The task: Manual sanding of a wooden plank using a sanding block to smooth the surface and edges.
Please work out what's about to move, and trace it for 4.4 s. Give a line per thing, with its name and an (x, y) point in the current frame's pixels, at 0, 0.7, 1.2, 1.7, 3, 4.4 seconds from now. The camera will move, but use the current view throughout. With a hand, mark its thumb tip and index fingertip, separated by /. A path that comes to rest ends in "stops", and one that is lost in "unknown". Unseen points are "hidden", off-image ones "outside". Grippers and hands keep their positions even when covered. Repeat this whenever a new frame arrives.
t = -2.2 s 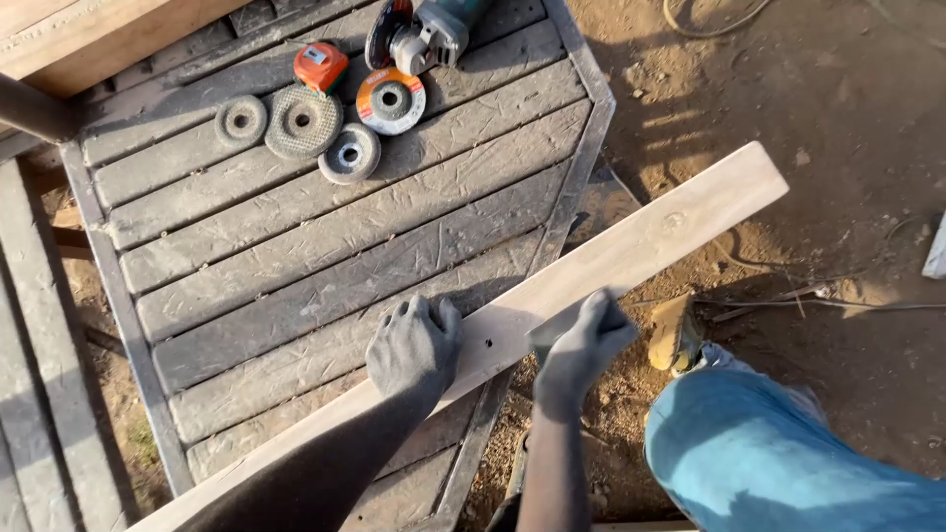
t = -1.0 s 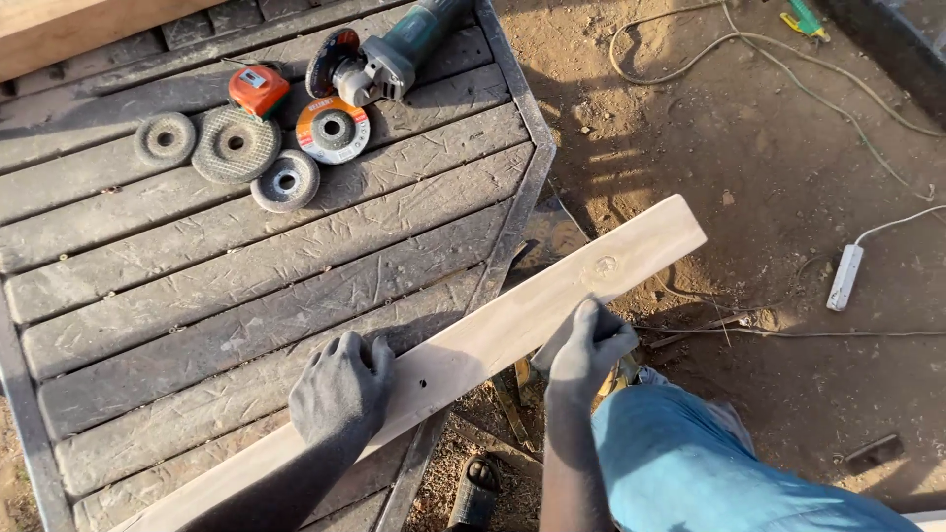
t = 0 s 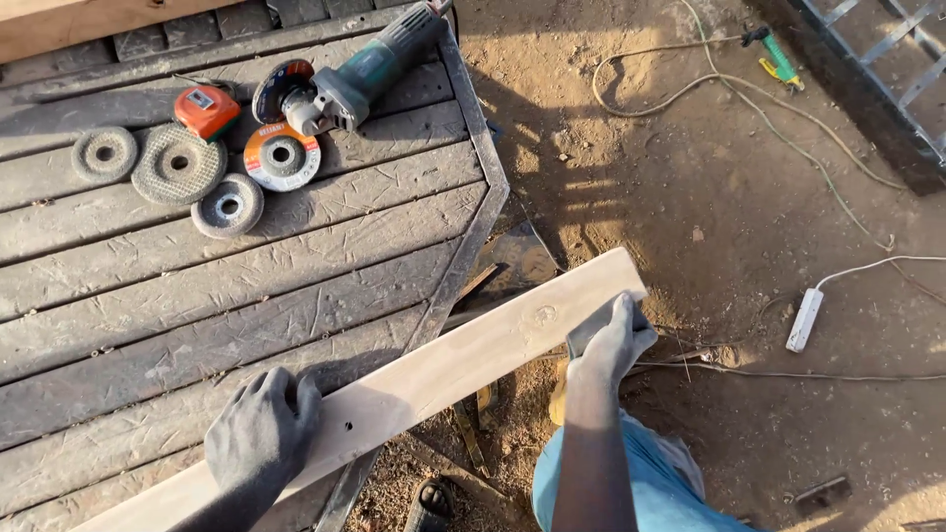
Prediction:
long pale wooden plank: (377, 405) (365, 413) (361, 410) (353, 419) (351, 420) (340, 429)
dark teal sanding block: (597, 328) (606, 320) (620, 312) (613, 311) (599, 318) (482, 395)
right hand: (627, 300)/(631, 315) (640, 293)/(646, 307) (650, 279)/(652, 296) (646, 275)/(648, 291) (624, 282)/(652, 307) (512, 351)/(532, 378)

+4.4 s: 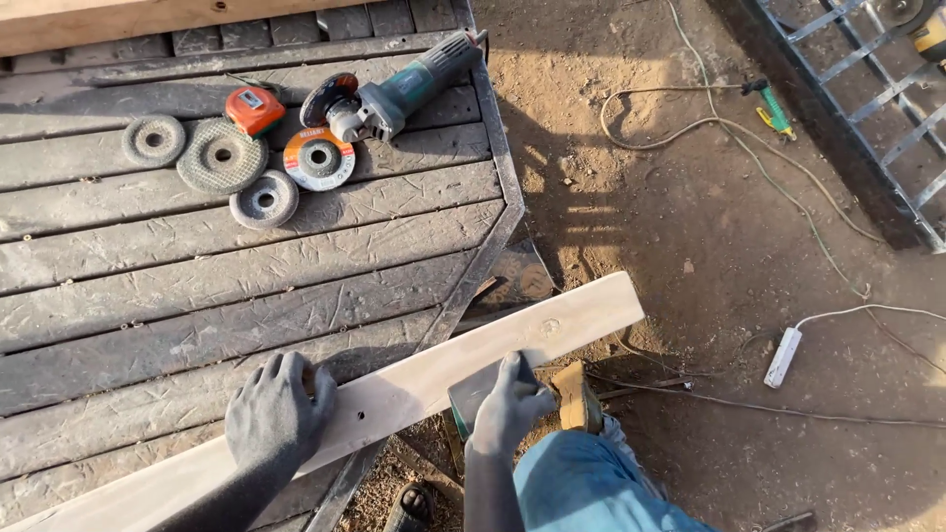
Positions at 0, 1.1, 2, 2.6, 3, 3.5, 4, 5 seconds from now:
long pale wooden plank: (350, 414) (345, 416) (327, 423) (313, 427) (294, 437) (291, 433) (265, 441) (245, 454)
dark teal sanding block: (485, 395) (619, 322) (609, 312) (603, 306) (615, 290) (583, 317) (561, 321) (530, 344)
right hand: (517, 356)/(531, 383) (572, 328)/(634, 290) (606, 299)/(620, 281) (602, 299)/(614, 279) (622, 297)/(631, 267) (585, 337)/(580, 295) (554, 344)/(551, 304) (527, 363)/(520, 320)

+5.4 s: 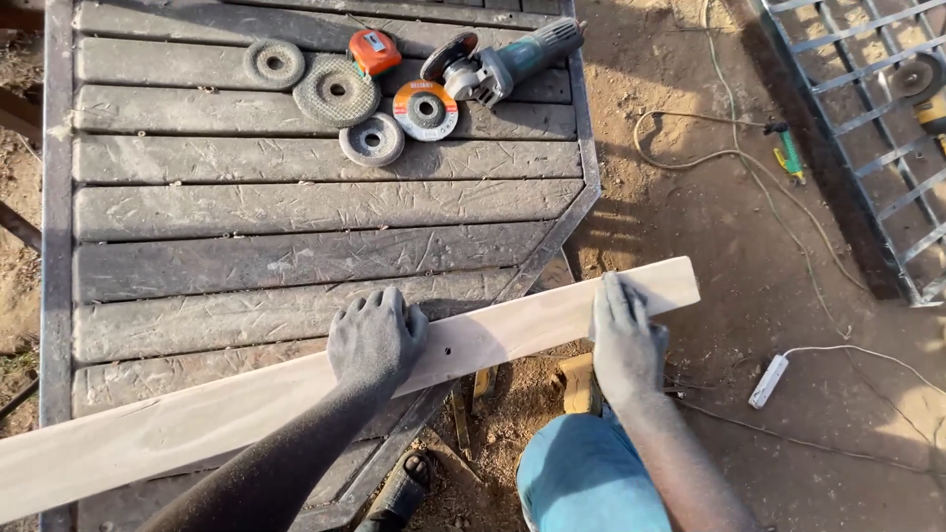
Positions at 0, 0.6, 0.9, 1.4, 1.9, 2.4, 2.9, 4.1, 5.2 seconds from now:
long pale wooden plank: (349, 377) (352, 379) (360, 374) (311, 386) (291, 393) (310, 390) (322, 389) (364, 382) (365, 379)
dark teal sanding block: (616, 304) (601, 315) (631, 294) (580, 323) (540, 332) (494, 347) (481, 350) (548, 335) (552, 305)
left hand: (415, 312)/(397, 322) (416, 314)/(398, 321) (415, 311)/(396, 320) (410, 311)/(394, 311) (381, 319)/(363, 313) (127, 362)/(125, 391) (127, 370)/(125, 394) stops
right hand: (609, 329)/(600, 290) (587, 335)/(596, 293) (626, 304)/(630, 267) (583, 349)/(565, 298) (538, 373)/(515, 304) (495, 365)/(473, 320) (479, 376)/(441, 330) (531, 375)/(525, 335) (539, 256)/(539, 266)

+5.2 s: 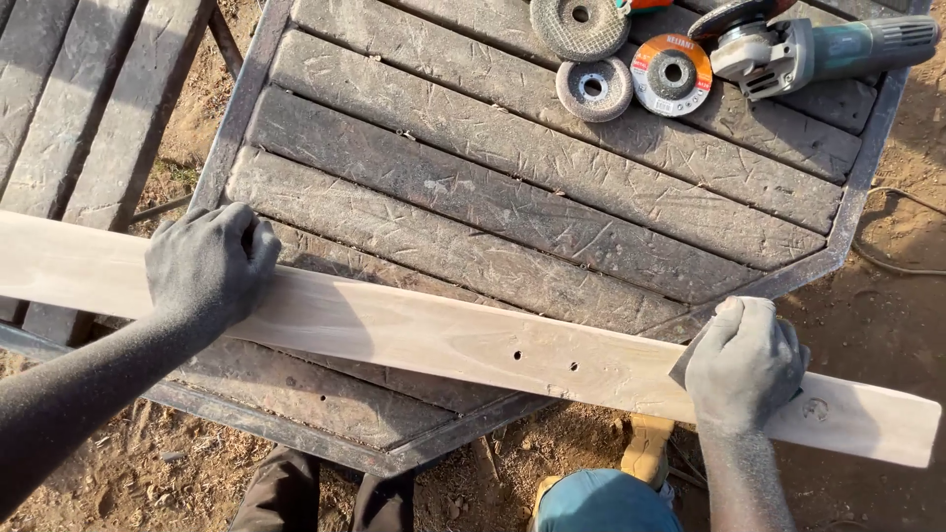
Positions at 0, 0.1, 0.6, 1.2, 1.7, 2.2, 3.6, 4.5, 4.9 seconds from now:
long pale wooden plank: (466, 340) (455, 343) (410, 335) (391, 329) (410, 330) (422, 334) (295, 314) (235, 299) (239, 297)
dark teal sanding block: (724, 369) (646, 358) (543, 311) (538, 325) (611, 364) (641, 377) (653, 371) (408, 331) (472, 351)
left hand: (261, 228)/(248, 245) (274, 228)/(260, 248) (272, 229)/(252, 244) (270, 229)/(250, 243) (267, 230)/(246, 242) (275, 227)/(255, 243) (255, 223)/(247, 241) (130, 198)/(109, 218) (126, 194)/(108, 217)
right hand: (739, 304)/(730, 315) (632, 273)/(624, 289) (494, 236)/(497, 256) (499, 254)/(505, 275) (596, 292)/(600, 300) (619, 300)/(627, 313) (653, 309)/(658, 332) (392, 253)/(396, 286) (466, 278)/(472, 304)

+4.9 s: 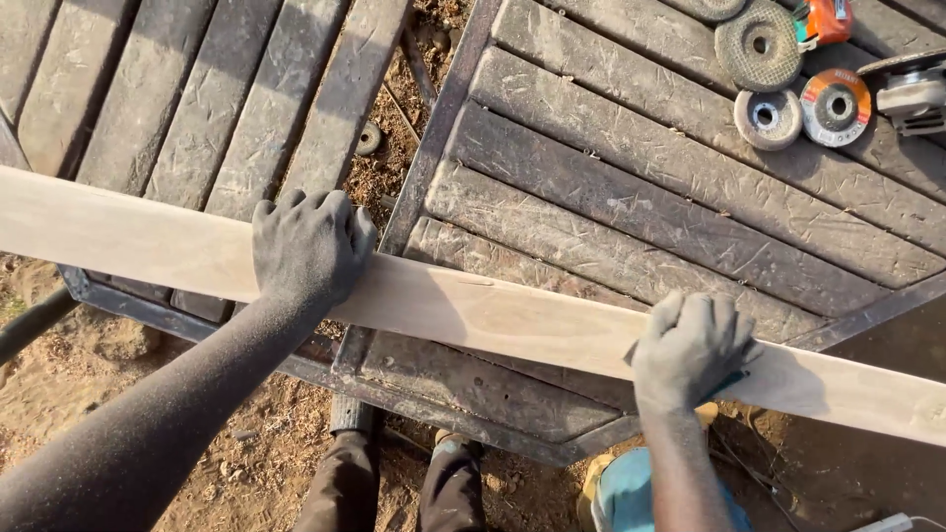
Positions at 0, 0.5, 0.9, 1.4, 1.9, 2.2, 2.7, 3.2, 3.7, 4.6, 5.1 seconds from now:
long pale wooden plank: (458, 307) (461, 307) (455, 310) (461, 310) (450, 305) (442, 304) (428, 303) (440, 301) (453, 312) (473, 318) (395, 300)
dark teal sanding block: (689, 362) (654, 359) (706, 378) (750, 379) (595, 325) (603, 317) (769, 359) (585, 289) (716, 326) (646, 317) (769, 319)
left hand: (361, 212)/(341, 232) (359, 207)/(335, 229) (361, 208)/(336, 230) (357, 208)/(333, 229) (355, 208)/(336, 225) (357, 210)/(338, 225) (353, 210)/(338, 222) (346, 206)/(334, 217) (352, 220)/(339, 226) (470, 360)/(463, 290) (489, 267)/(466, 236)
right hand: (680, 297)/(683, 320) (648, 289)/(647, 316) (708, 317)/(710, 342) (752, 316)/(754, 340) (566, 263)/(574, 281) (568, 248)/(573, 272) (769, 284)/(769, 305) (547, 217)/(555, 238) (700, 253)/(699, 282) (601, 253)/(613, 263) (796, 269)/(799, 287)

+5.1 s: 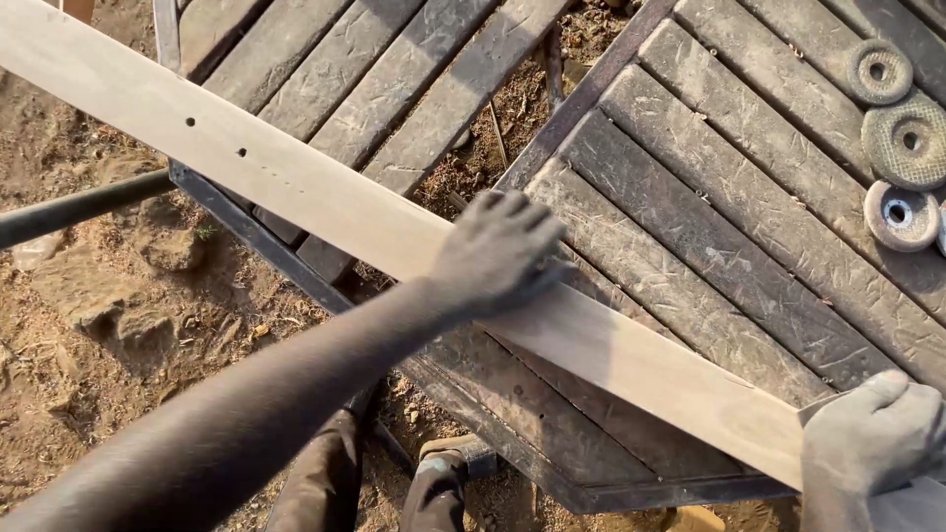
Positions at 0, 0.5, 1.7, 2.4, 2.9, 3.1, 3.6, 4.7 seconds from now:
long pale wooden plank: (466, 275) (432, 250) (547, 314) (504, 296) (477, 287) (486, 290) (499, 294) (431, 263)
dark teal sanding block: (850, 424) (430, 224) (735, 375) (406, 213) (627, 346) (439, 255) (462, 277) (500, 300)
left hand: (575, 269)/(557, 234) (292, 92)/(270, 109) (526, 337)/(565, 268) (289, 97)/(294, 103) (255, 78)/(279, 111) (253, 76)/(277, 113) (252, 73)/(271, 111) (238, 95)/(246, 96)
right hand: (898, 378)/(893, 399) (368, 144)/(392, 153) (728, 304)/(729, 318) (344, 132)/(374, 157) (645, 281)/(650, 303) (421, 170)/(432, 191) (458, 195)/(469, 222) (510, 228)/(513, 252)

